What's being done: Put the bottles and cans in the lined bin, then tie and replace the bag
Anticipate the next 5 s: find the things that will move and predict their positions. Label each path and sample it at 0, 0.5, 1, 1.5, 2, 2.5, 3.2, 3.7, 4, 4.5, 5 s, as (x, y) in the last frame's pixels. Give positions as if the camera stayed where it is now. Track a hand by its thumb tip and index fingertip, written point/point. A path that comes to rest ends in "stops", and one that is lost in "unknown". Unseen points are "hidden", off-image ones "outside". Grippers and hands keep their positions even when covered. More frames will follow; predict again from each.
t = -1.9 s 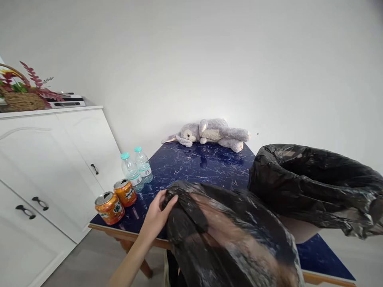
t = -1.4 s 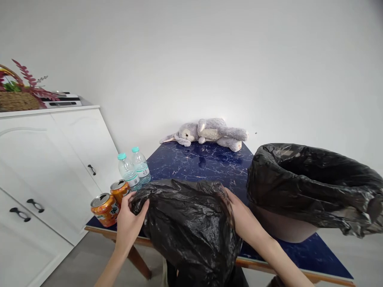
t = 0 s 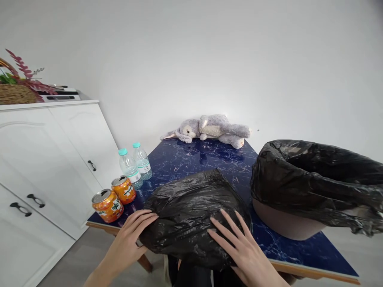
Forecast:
spare black trash bag: (194, 217) (197, 214) (198, 206) (197, 206) (200, 206) (197, 212) (194, 213) (198, 212) (198, 211) (194, 214) (211, 213)
left hand: (151, 234)/(159, 218) (146, 230)/(162, 208) (146, 222)/(164, 206) (150, 206)/(155, 201) (151, 208)/(154, 206) (153, 204)/(148, 195) (153, 205)/(151, 197) (151, 206)/(152, 200) (152, 207)/(149, 204) (148, 206)/(138, 206) (178, 198)/(168, 185)
right hand: (234, 260)/(205, 232) (250, 255)/(215, 232) (236, 232)/(220, 216) (235, 233)/(227, 211) (243, 223)/(233, 216) (233, 193)/(231, 194) (180, 209)/(184, 191) (207, 200)/(211, 187) (208, 200)/(211, 187) (202, 201)/(204, 183) unknown

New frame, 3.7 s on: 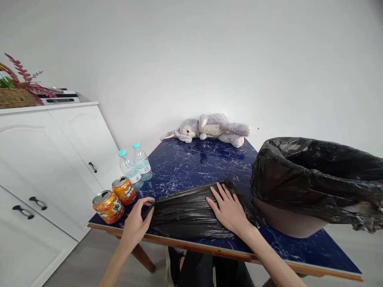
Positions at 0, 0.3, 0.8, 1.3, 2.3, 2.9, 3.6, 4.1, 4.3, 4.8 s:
spare black trash bag: (199, 212) (199, 211) (195, 213) (213, 213) (217, 202) (210, 214) (209, 216) (207, 213) (209, 209) (208, 210)
left hand: (152, 206)/(152, 201) (153, 207)/(150, 205) (149, 207)/(139, 207) (178, 198)/(168, 186) (222, 236)/(223, 206) (192, 239)/(198, 213) (189, 222)/(189, 226) (193, 207)/(198, 193) (204, 220)/(218, 207) (197, 223)/(205, 204)
right hand: (208, 199)/(211, 187) (209, 199)/(212, 187) (202, 201)/(204, 183) unknown

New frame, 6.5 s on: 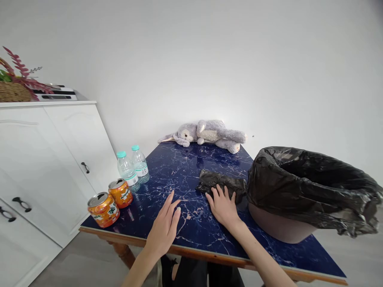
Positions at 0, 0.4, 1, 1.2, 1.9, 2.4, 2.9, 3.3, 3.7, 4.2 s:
spare black trash bag: (221, 184) (231, 174) (237, 174) stops
left hand: (178, 211)/(182, 199) (179, 212)/(182, 203) (183, 214)/(184, 205) (186, 216)/(185, 201) (187, 183)/(185, 177) stops
right hand: (208, 195)/(212, 189) (224, 179)/(228, 176) (217, 179)/(220, 176) (200, 190)/(196, 185) (199, 192)/(193, 188) stops

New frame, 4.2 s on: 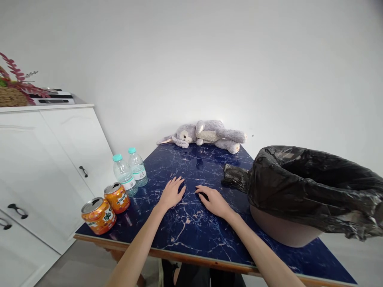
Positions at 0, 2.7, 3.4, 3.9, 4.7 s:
gray plastic waste bin: (290, 224) (200, 199) stops
black bin liner: (315, 188) (201, 173) (200, 173) (198, 173) (196, 174)
clear bottle with teal cap: (138, 167) (138, 167) (138, 167) (138, 167) (147, 146)
left hand: (185, 186)/(185, 180) (182, 193)/(187, 183) unknown
right hand: (200, 195)/(193, 193) (222, 188)/(214, 191) (223, 187)/(224, 192) (223, 186)/(224, 192) (220, 187)/(221, 194)

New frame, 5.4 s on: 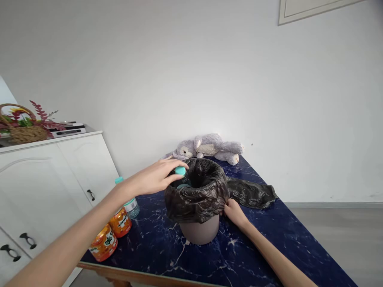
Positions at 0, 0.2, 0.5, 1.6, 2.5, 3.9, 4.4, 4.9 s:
clear bottle with teal cap: (183, 180) (179, 182) (183, 190) hidden hidden hidden hidden hidden
clear bottle with teal cap: (130, 204) (130, 204) (130, 204) (149, 150) (183, 180) stops
orange soda can: (104, 243) (104, 243) (104, 243) (104, 243) (104, 243) (104, 243) (104, 243) (111, 206)
left hand: (185, 175)/(190, 169) (184, 178)/(187, 176) (176, 194)/(178, 163) (134, 143)/(132, 132) (157, 161)/(161, 161) (182, 168)/(180, 150) (113, 226)/(110, 211) (111, 211)/(97, 195)

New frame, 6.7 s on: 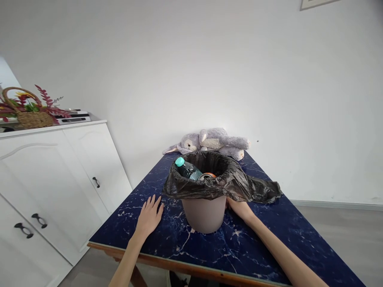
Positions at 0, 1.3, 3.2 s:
black bin liner: (205, 184) (205, 184) (204, 156)
left hand: (163, 206)/(161, 198) (163, 206)/(161, 198) (165, 142)/(172, 140)
right hand: (224, 193)/(227, 205) (225, 194)/(226, 200) (243, 135)/(228, 138)

